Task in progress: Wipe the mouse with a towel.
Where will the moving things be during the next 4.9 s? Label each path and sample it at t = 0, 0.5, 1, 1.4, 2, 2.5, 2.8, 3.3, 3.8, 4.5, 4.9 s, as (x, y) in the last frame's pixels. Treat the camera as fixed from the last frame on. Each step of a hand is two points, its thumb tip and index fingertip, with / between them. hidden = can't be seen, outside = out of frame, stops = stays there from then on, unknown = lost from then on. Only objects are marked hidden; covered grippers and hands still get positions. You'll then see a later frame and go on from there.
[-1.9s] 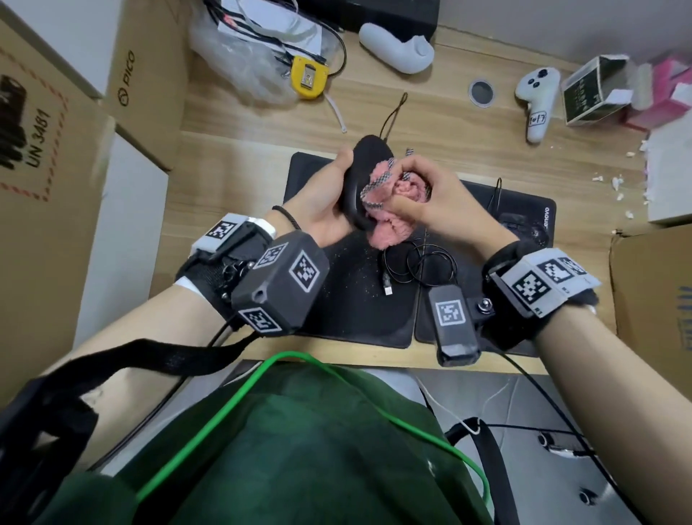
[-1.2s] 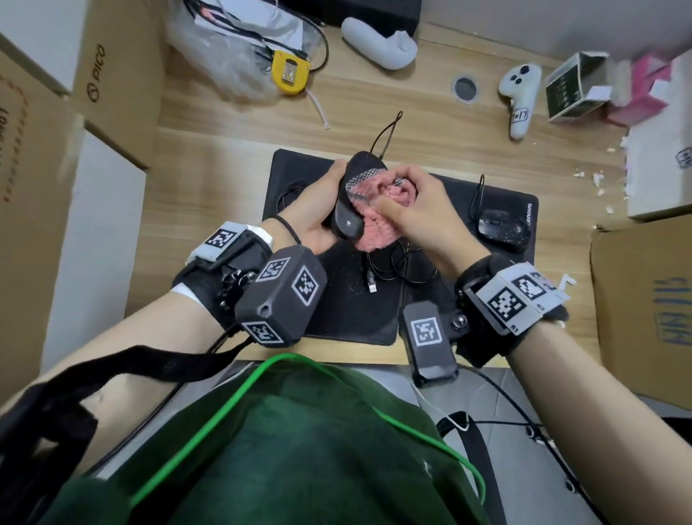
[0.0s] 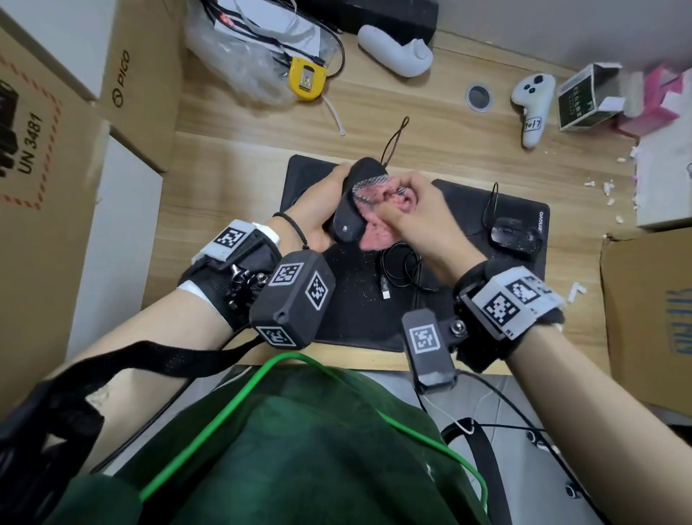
black wired mouse: (356, 200) (358, 210) (365, 210) (369, 210) (348, 196) (352, 207) (358, 192) (337, 182) (358, 194) (364, 213) (368, 224)
pink towel: (382, 209) (399, 193) (406, 186) (407, 179) (384, 181) (392, 190) (396, 220) (367, 199) (386, 193) (368, 205) (362, 170)
left hand: (357, 166)/(382, 187) (365, 171)/(383, 190) (372, 170)/(390, 188) (368, 171)/(389, 185) (359, 156)/(373, 172) (362, 168)/(373, 185) (348, 165)/(368, 181) (329, 153)/(365, 165) (370, 158)/(395, 171) (403, 157)/(411, 177) (373, 165)/(399, 178)
right hand: (377, 209)/(383, 191) (391, 197)/(400, 177) (402, 186)/(412, 166) (400, 181)/(410, 158) (378, 183)/(387, 165) (385, 189)/(397, 170) (394, 205)/(397, 190) (362, 198)/(350, 171) (374, 172)/(365, 153) (358, 207)/(357, 176) (337, 189)/(343, 169)

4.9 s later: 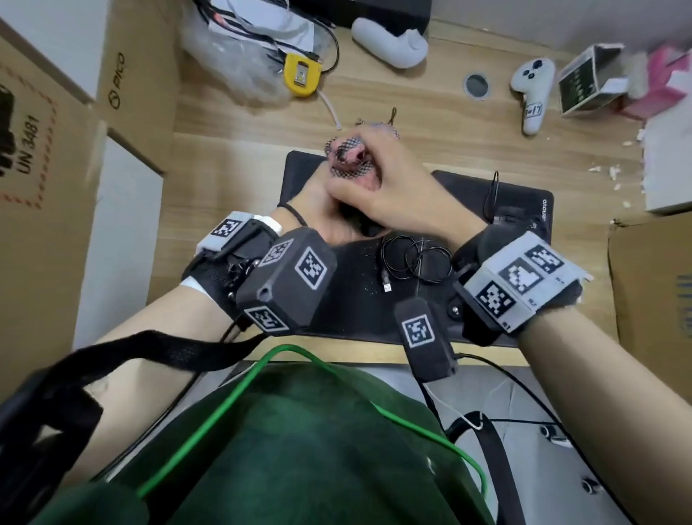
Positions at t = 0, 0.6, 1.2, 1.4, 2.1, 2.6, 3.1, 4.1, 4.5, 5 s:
black wired mouse: (363, 214) (361, 195) (372, 201) (346, 225) (385, 210) (379, 211) (368, 221) (369, 225) (337, 228) (388, 222)
pink towel: (354, 159) (384, 159) (407, 156) (363, 195) (409, 154) (404, 162) (379, 184) (382, 171) (355, 204) (405, 183)
left hand: (365, 155)/(391, 167) (363, 163)/(383, 172) (357, 159)/(388, 170) (351, 177)/(381, 186) (377, 177)/(398, 187) (369, 165)/(398, 177) (374, 176)/(400, 188) (371, 185)/(391, 195) (336, 180)/(363, 193) (390, 183)/(412, 194)
right hand: (329, 180)/(335, 160) (359, 162)/(364, 159) (382, 156)/(381, 151) (345, 220)/(347, 210) (396, 158)/(395, 147) (378, 152)/(383, 147) (372, 168)/(371, 165) (368, 152)/(373, 165) (357, 193)/(360, 194) (400, 164)/(399, 172)

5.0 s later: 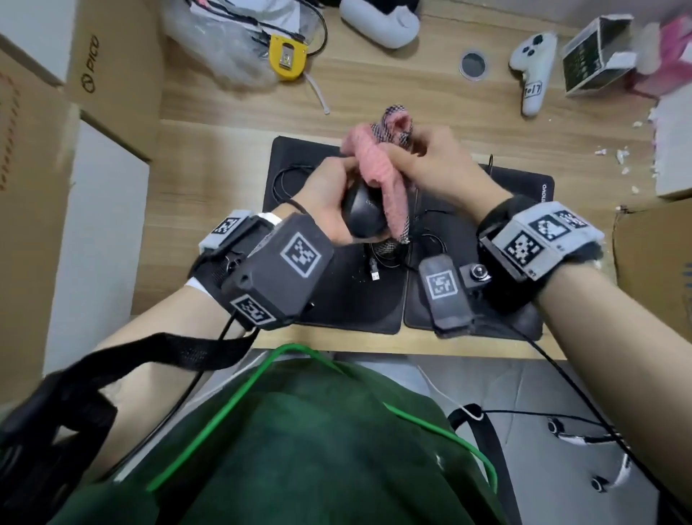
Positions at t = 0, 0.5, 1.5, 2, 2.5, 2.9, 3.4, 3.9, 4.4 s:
black wired mouse: (365, 206) (436, 193) (365, 129) (437, 118) (414, 142) (458, 148) (464, 159) (491, 106) (440, 118)
pink towel: (382, 165) (414, 159) (381, 138) (450, 126) (405, 131) (429, 127) (433, 140) (477, 143) (454, 177)
left hand: (367, 165)/(388, 176) (397, 145)/(426, 164) (344, 122)/(364, 131) (383, 111)/(418, 123) (362, 106)/(394, 121) (412, 102)/(437, 124) (421, 123)/(436, 150) (410, 89)/(423, 105) (441, 96)/(406, 132)
right hand: (376, 144)/(376, 154) (407, 130)/(403, 133) (379, 121)/(369, 112) (449, 110)/(442, 106) (400, 162)/(405, 156) (413, 98)/(420, 80) (430, 116)/(408, 111) (478, 96)/(453, 103) (443, 139)/(426, 146)

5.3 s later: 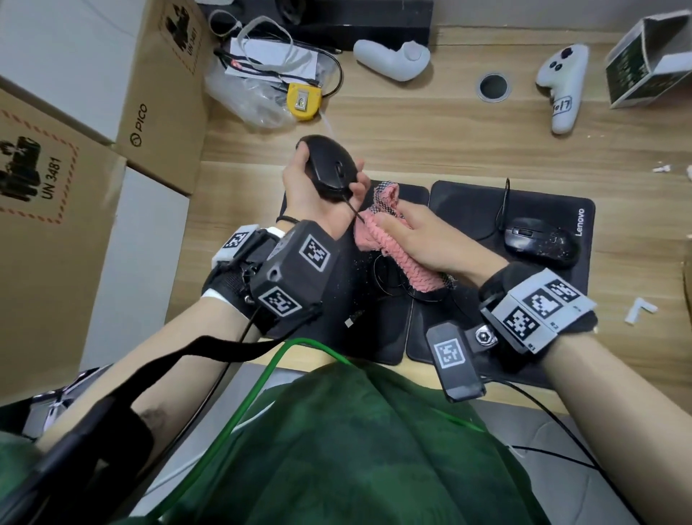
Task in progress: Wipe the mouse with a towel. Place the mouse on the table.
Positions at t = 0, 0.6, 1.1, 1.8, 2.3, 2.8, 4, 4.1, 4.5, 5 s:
black wired mouse: (329, 167) (195, 200) (199, 219) (203, 196) (205, 187) stops
pink towel: (391, 236) (388, 239) (401, 232) (347, 220) (341, 191) (340, 177) (306, 173) (307, 183) (352, 178) (292, 179)
left hand: (314, 143)/(354, 157) (184, 187)/(210, 187) (183, 213)/(207, 209) (242, 197)/(244, 201) (310, 160)/(326, 180) (284, 134)/(278, 132) (276, 153)/(274, 164) (260, 150)/(262, 154) (189, 150)/(198, 142) (260, 152)/(269, 186)
right hand: (371, 213)/(367, 222) (366, 222)/(371, 235) (380, 210)/(382, 220) (324, 198)/(326, 213) (320, 163)/(323, 173) (315, 147)/(323, 158) (278, 139)/(293, 153) (284, 155)/(290, 170) (329, 153)/(330, 158) (275, 146)/(273, 156)

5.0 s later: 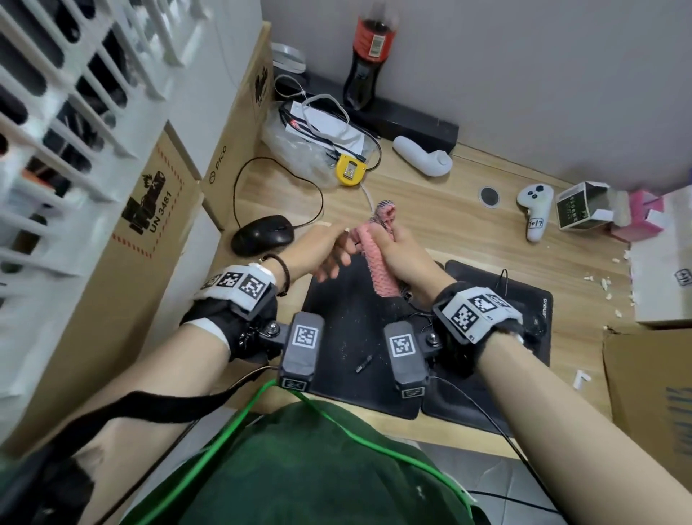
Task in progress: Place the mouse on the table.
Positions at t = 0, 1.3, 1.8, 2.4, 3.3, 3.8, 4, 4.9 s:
pink towel: (377, 250) (404, 295) (459, 305) (426, 278) (408, 273) (418, 278) (422, 274) (374, 239)
left hand: (346, 220)/(351, 250) (329, 216)/(340, 218) (307, 197)/(327, 218) (377, 196)/(402, 201) (402, 217)/(416, 229) (401, 209)/(409, 218) (378, 192)/(395, 195) (349, 205)/(361, 212)
right hand: (371, 221)/(361, 226) (398, 277)/(387, 257) (458, 278)/(443, 261) (420, 251)/(409, 234) (408, 244)/(402, 221) (415, 252)/(410, 232) (421, 251)/(417, 228) (392, 231)/(382, 220)

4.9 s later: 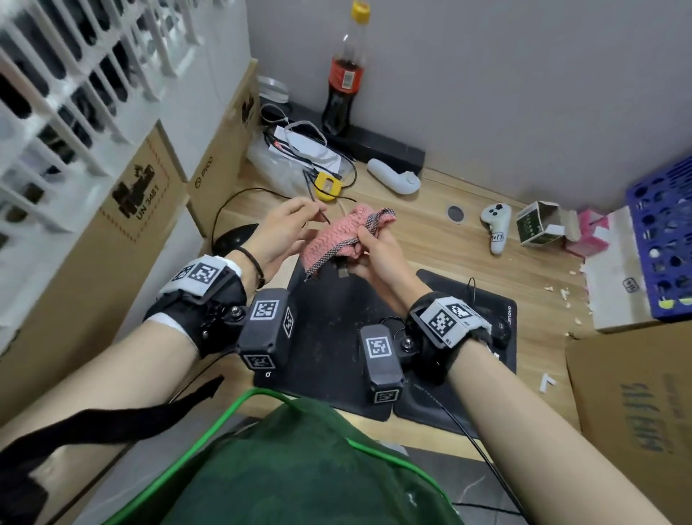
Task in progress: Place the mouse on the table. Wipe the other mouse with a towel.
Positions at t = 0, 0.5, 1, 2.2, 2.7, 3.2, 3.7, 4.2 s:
pink towel: (343, 237) (340, 241) (342, 282) (330, 272) (377, 283) (379, 295) (463, 353) (460, 351)
left hand: (319, 204)/(329, 210) (330, 200)/(340, 207) (328, 207)/(336, 214) (325, 251)/(326, 246) (244, 229)/(243, 228) (348, 260)/(351, 252) (450, 332)/(458, 334) (378, 303)/(392, 304)
right hand: (358, 229)/(351, 221) (327, 256)/(327, 241) (341, 250)/(336, 264) (324, 268)/(315, 250) (375, 279)/(373, 275) (375, 299)/(373, 287) (463, 347)/(460, 328) (457, 335)/(452, 324)

